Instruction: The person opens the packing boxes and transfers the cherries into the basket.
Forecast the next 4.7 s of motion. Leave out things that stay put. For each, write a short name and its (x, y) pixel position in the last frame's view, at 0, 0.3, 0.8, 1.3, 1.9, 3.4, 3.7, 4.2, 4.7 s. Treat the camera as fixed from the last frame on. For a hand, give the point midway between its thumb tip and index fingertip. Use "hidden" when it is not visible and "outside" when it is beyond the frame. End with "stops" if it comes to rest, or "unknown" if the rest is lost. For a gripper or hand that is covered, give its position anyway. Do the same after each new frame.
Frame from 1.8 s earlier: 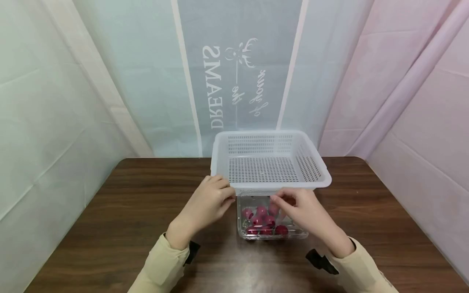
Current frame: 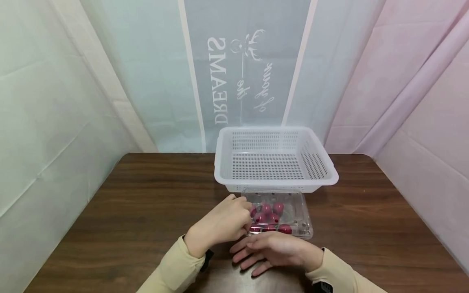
right hand: (243, 251) (243, 250) (243, 245) (245, 241) (249, 236) stops

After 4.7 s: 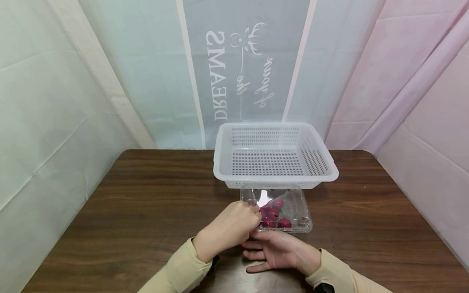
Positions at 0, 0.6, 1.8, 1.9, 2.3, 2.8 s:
left hand: (251, 226) (252, 225) (303, 225) (306, 226) (317, 225) (317, 231)
right hand: (251, 236) (251, 237) (311, 250) (315, 246) (322, 225) (316, 222)

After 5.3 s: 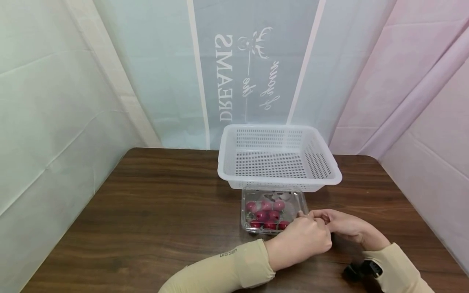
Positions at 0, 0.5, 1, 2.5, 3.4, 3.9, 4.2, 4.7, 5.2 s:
clear plastic clamshell box: (275, 212) (276, 212) (276, 213) (282, 216) (283, 223) (284, 224) (282, 225) (279, 226) (275, 226)
red cherry: (284, 225) (284, 225) hidden (294, 230) (298, 232) (301, 234) (302, 235) (302, 234) (302, 229)
left hand: (324, 235) (325, 232) (328, 228) (304, 213) (299, 202) (293, 198) (288, 197) (280, 195) (270, 193)
right hand: (314, 231) (314, 229) (316, 229) (320, 225) (323, 224) (325, 224) (325, 224) (321, 221) (318, 215)

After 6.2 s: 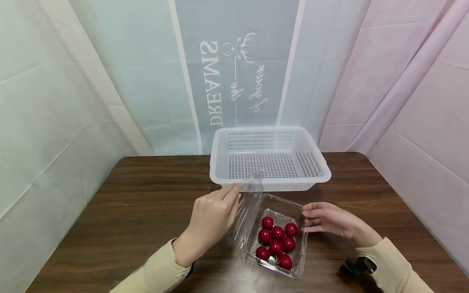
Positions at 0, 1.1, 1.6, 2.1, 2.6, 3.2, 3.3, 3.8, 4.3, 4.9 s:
red cherry: (291, 230) (291, 226) (290, 223) (288, 220) (288, 218) (287, 216) (288, 216) (287, 215) stops
left hand: (243, 192) (214, 209) (206, 216) (204, 217) (205, 215) (205, 217) (206, 217) (207, 217) (209, 219) (212, 221)
right hand: (309, 216) (307, 209) (307, 208) (307, 207) (305, 208) (305, 208) (306, 208) (306, 206) stops

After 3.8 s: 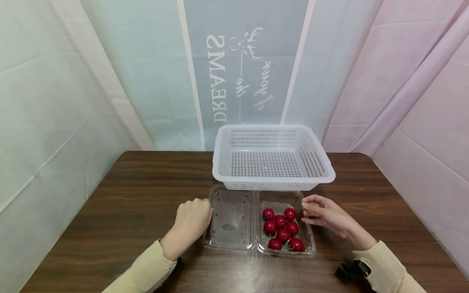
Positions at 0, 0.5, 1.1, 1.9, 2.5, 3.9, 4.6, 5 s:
left hand: (209, 214) (210, 216) (214, 218) (214, 219) (215, 214) (252, 207) (255, 213) (260, 212)
right hand: (309, 207) (308, 205) (308, 203) (308, 204) (312, 198) (302, 190) (291, 197) (293, 199)

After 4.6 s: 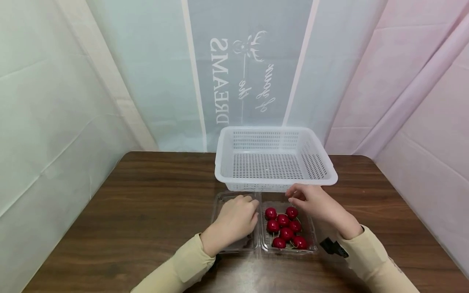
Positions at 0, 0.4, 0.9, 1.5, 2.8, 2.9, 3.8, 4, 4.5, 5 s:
red cherry: (292, 213) (292, 213) (292, 213) (292, 213) (288, 213) (288, 213) (290, 209) (291, 207) (292, 205) (294, 198)
right hand: (293, 200) (295, 201) (294, 209) (296, 211) (292, 217) (291, 217) (292, 213) (293, 212) (295, 208) (297, 202)

